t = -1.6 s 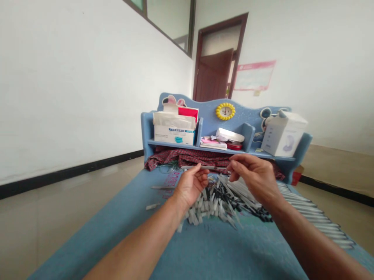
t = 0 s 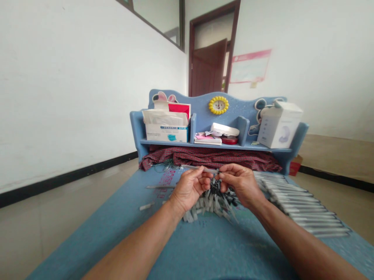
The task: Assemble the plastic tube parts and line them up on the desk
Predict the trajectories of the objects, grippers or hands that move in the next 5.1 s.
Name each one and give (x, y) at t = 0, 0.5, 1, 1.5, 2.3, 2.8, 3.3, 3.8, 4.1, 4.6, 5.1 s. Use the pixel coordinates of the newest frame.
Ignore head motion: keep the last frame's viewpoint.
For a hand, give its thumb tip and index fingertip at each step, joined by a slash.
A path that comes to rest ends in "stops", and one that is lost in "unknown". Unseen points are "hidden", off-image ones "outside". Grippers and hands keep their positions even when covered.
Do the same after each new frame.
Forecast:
left hand: (204, 168)/(207, 171) (204, 168)/(207, 173) (204, 168)/(207, 172) (204, 169)/(208, 173) (206, 171)/(210, 174) (208, 171)/(209, 174) (209, 172)/(211, 175) stops
right hand: (219, 175)/(221, 172) (218, 176)/(219, 173) (218, 177)/(218, 175) (219, 176)/(218, 179) (219, 175)/(222, 188) (220, 177)/(222, 183) (220, 177)/(224, 188) stops

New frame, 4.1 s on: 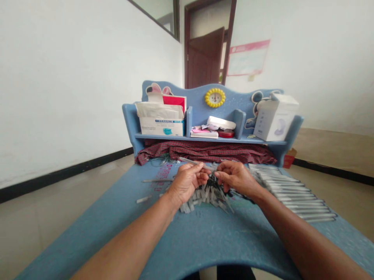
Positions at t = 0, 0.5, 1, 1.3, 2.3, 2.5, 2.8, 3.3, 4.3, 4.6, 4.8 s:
translucent pen barrel: (197, 164) (197, 164) (197, 164) (197, 164) (197, 166) (197, 166) (197, 163) (199, 164) (197, 174) (198, 177) (199, 178)
left hand: (205, 165)/(206, 168) (206, 167)/(209, 169) (205, 167)/(208, 167) (203, 162)/(205, 168) (207, 169)/(205, 166) (206, 168)/(205, 166) (200, 162)/(201, 162) (195, 158)/(198, 160) (203, 166)/(205, 170) (206, 169)/(207, 173) (206, 170)/(208, 175)
right hand: (214, 172)/(219, 178) (216, 170)/(220, 181) (216, 168)/(220, 180) (215, 170)/(220, 182) (216, 169)/(218, 180) (216, 169)/(218, 180) (213, 172)/(217, 183) (208, 178)/(215, 190) (230, 189)/(227, 191) (232, 189)/(226, 192) (230, 188)/(226, 188)

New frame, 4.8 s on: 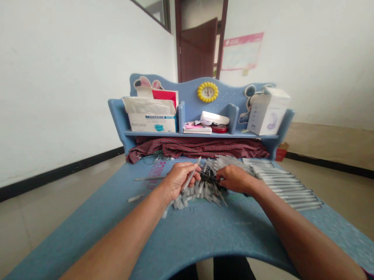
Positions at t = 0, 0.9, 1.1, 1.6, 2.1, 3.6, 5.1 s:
translucent pen barrel: (191, 175) (192, 176) (192, 176) (192, 177) (192, 176) (192, 178) (197, 182)
left hand: (199, 167)/(201, 171) (200, 168)/(201, 172) (200, 168)/(201, 173) (200, 169)/(201, 173) (200, 169)/(201, 173) (201, 170)/(201, 174) (207, 175)/(207, 181)
right hand: (223, 183)/(220, 183) (220, 182)/(218, 182) (220, 182)/(218, 182) (219, 181)/(216, 181) (221, 186)/(209, 188) (215, 194)/(215, 195) (226, 158)/(227, 158)

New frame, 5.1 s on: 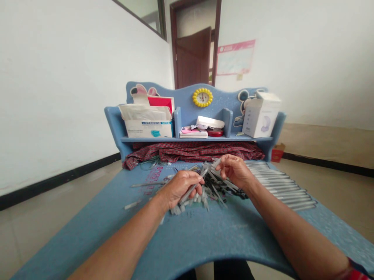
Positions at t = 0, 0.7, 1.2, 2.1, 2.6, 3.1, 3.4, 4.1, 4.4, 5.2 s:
translucent pen barrel: (193, 187) (194, 187) (194, 191) (194, 188) (198, 181) (253, 148) hidden hidden hidden hidden
translucent pen cap: (216, 163) (209, 170) (209, 179) (206, 177) (209, 165) (252, 141) hidden hidden hidden hidden
left hand: (203, 179)/(203, 185) (206, 180)/(206, 187) (207, 183)/(206, 194) (205, 182)/(204, 190) (208, 176)/(206, 184) (206, 172)/(204, 177) (209, 177)/(206, 182) (207, 176)/(204, 181) stops
right hand: (221, 162)/(223, 162) (215, 168)/(216, 168) (213, 174)/(215, 177) (210, 174)/(212, 179) (206, 171)/(207, 175) (253, 148)/(254, 151) (269, 166)/(266, 169) (263, 169)/(262, 170) (246, 183)/(244, 184) (240, 184)/(241, 188)

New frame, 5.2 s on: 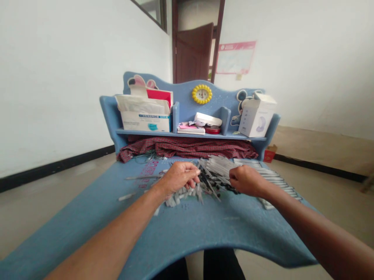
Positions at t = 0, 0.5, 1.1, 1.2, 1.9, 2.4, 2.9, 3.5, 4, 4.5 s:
left hand: (201, 172)/(200, 177) (200, 167)/(200, 174) (191, 156)/(189, 164) (192, 157)/(191, 165) (199, 170)/(196, 175) (195, 172)/(198, 174) (202, 165)/(206, 167) (200, 163)/(202, 165) (186, 163)/(188, 163) (188, 167)/(189, 167)
right hand: (234, 179)/(234, 184) (224, 176)/(224, 183) (199, 171)/(196, 166) (199, 171)/(195, 167) (223, 153)/(223, 154) (223, 155)/(219, 157) (226, 152)/(221, 155) (229, 150)/(224, 155) (228, 151)/(226, 157) (226, 153)/(225, 158)

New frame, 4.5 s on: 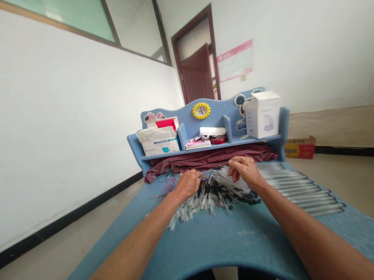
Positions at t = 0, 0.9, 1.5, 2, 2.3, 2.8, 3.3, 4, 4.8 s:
translucent pen barrel: (202, 177) (203, 173) (194, 172) (199, 175) (203, 179) (204, 182) (209, 184) (209, 186) (210, 189)
small black end plug: hidden hidden hidden hidden (221, 189) (219, 179) (220, 168) (218, 169) (220, 176)
left hand: (199, 180)/(201, 180) (206, 181)/(207, 182) (198, 177)/(199, 174) (201, 175)/(204, 177) (205, 179)/(208, 183) (206, 182)/(210, 186) (209, 186)/(213, 191) (210, 187)/(213, 192) (211, 191)/(212, 196)
right hand: (228, 162)/(229, 168) (219, 173)/(223, 178) (233, 201)/(232, 204) (234, 206)/(232, 206) (225, 196)/(223, 191) (221, 182)/(219, 180) (222, 170)/(221, 168) (220, 172)/(220, 170) (221, 178)/(222, 177)

